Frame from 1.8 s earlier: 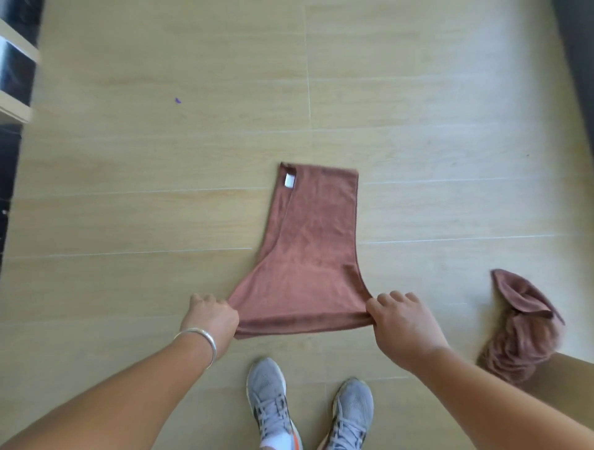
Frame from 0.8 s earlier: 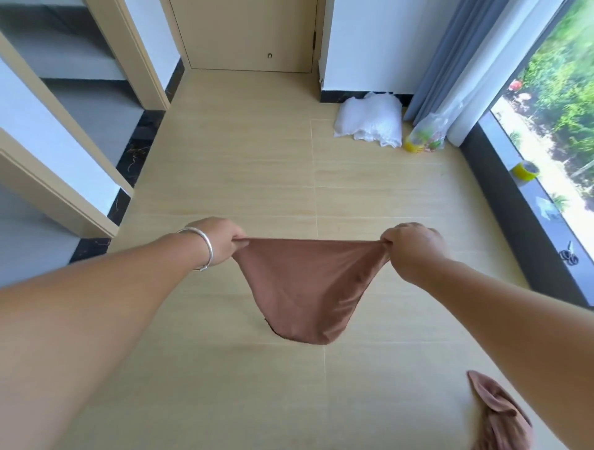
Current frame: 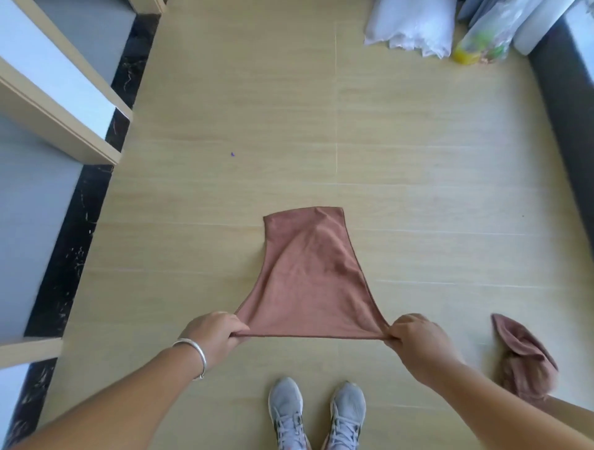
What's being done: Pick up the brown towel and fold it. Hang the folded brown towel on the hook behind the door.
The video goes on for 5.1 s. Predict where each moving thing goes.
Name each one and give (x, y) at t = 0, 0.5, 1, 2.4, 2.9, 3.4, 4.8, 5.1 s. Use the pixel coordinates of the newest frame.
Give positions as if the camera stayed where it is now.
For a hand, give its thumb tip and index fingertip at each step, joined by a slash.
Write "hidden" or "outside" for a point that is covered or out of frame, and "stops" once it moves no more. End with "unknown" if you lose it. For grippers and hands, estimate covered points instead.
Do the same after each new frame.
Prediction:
brown towel: (310, 278) (305, 301) (305, 290) (310, 271) (328, 287) hidden hidden hidden
left hand: (247, 329)/(242, 331) (262, 312)/(257, 316) (281, 261)/(280, 245) (269, 302)/(276, 288) (259, 257)/(259, 263) unknown
right hand: (381, 332)/(383, 330) (359, 304)/(362, 307) (328, 263)/(325, 251) (343, 306)/(347, 299) (399, 256)/(389, 259) unknown

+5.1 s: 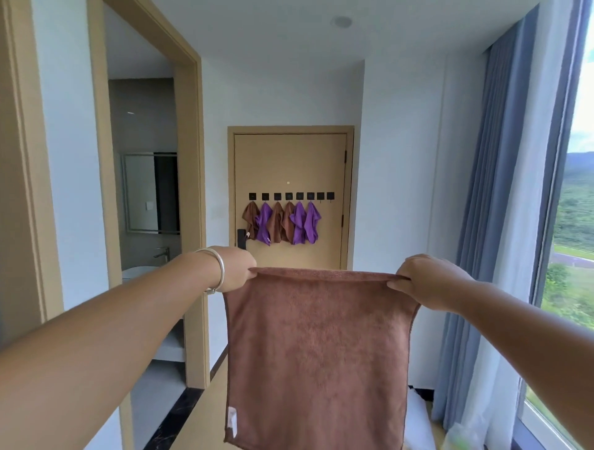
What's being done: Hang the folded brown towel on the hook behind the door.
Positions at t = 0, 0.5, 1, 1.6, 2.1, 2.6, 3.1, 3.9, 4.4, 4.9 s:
brown towel: (318, 360) (299, 292) (321, 261) (316, 248) (306, 235) (312, 226) (318, 223) (316, 212) (318, 212) (319, 217)
left hand: (254, 267)/(238, 280) (257, 247)/(246, 255) (284, 232)/(278, 237) (290, 228)/(285, 232) (287, 222)/(283, 225) (293, 216)/(291, 217) (302, 213)/(299, 215) (303, 204)/(310, 206) (311, 202)/(313, 201) (316, 213)/(316, 213)
right hand: (385, 275)/(396, 287) (350, 248)/(359, 256) (353, 231)/(360, 238) (342, 229)/(348, 234) (330, 223)/(335, 226) (330, 216)/(334, 219) (334, 213)/(338, 215) (334, 203)/(329, 204) (329, 203)/(327, 201) (322, 213)/(322, 210)

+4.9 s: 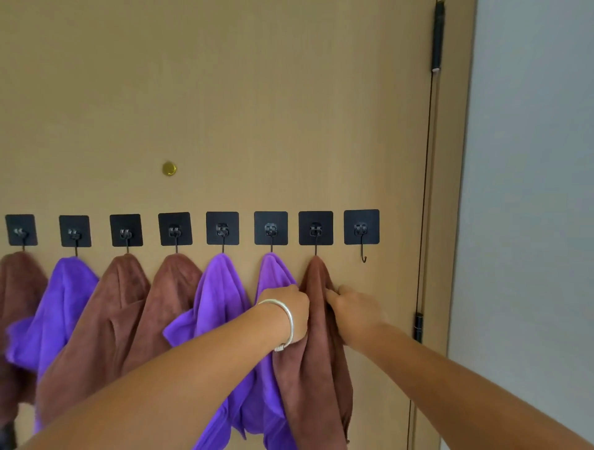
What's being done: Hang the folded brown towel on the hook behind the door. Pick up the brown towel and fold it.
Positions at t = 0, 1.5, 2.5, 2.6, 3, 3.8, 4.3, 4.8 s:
brown towel: (316, 362) (305, 345) hidden hidden hidden hidden hidden hidden
left hand: (297, 311)/(295, 307) outside unknown

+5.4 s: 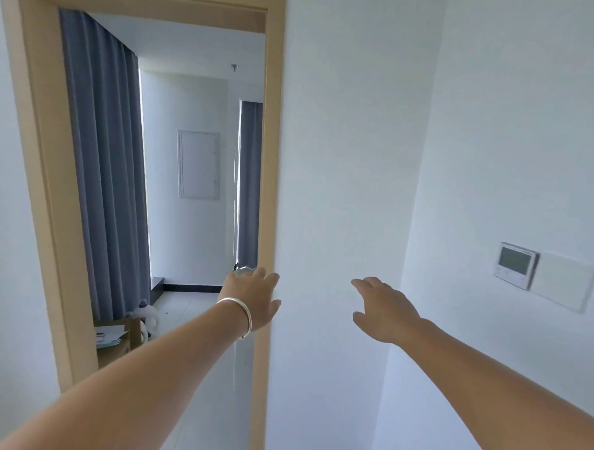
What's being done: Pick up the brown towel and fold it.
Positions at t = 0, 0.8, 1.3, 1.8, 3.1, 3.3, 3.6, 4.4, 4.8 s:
left hand: (279, 296)/(273, 278) (77, 289)/(66, 276) outside outside outside outside outside unknown
right hand: (355, 308)/(354, 277) (152, 275)/(144, 256) outside outside outside outside outside outside unknown

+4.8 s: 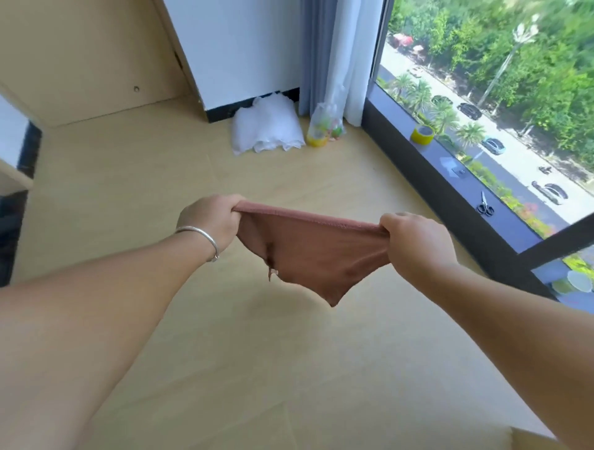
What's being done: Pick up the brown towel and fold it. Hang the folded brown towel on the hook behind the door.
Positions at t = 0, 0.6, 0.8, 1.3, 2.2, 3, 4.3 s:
brown towel: (316, 251) (280, 389) (288, 423) (295, 448) (299, 415) (295, 380) hidden
left hand: (232, 207)/(248, 207) outside/(227, 432) outside outside (283, 408)/(280, 383) (278, 443)/(274, 414) outside
right hand: (404, 241)/(392, 239) (374, 403)/(366, 409) outside (354, 416)/(351, 417) (329, 406)/(320, 382) (336, 422)/(326, 398) (190, 374)/(213, 332)

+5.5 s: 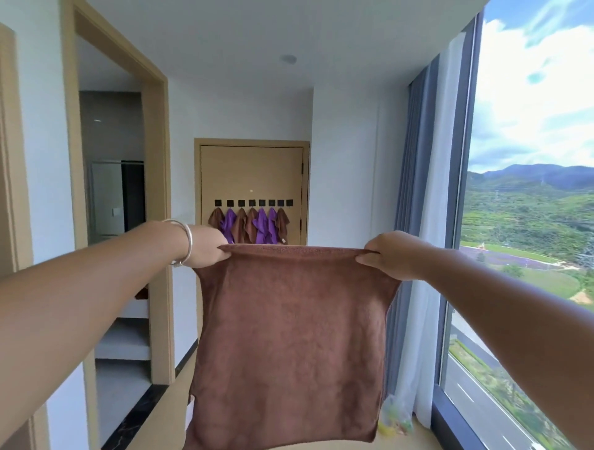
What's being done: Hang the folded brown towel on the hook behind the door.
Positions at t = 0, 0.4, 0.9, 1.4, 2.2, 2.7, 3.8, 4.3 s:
brown towel: (292, 345) (309, 348) (280, 306) (262, 280) (265, 256) (264, 252) (266, 235) (273, 230)
left hand: (231, 248)/(213, 261) (241, 267)/(227, 279) (236, 250)/(224, 260) (226, 243)/(218, 250) (236, 227)/(232, 231) (241, 228)/(238, 233) (248, 219)/(246, 221) (257, 216)/(255, 218)
right hand: (357, 254)/(377, 268) (359, 255)/(366, 264) (322, 244)/(329, 251) (296, 237)/(303, 244) (290, 224)/(295, 228) (285, 225)/(289, 229) (281, 216)/(284, 219) (287, 214)/(290, 216)

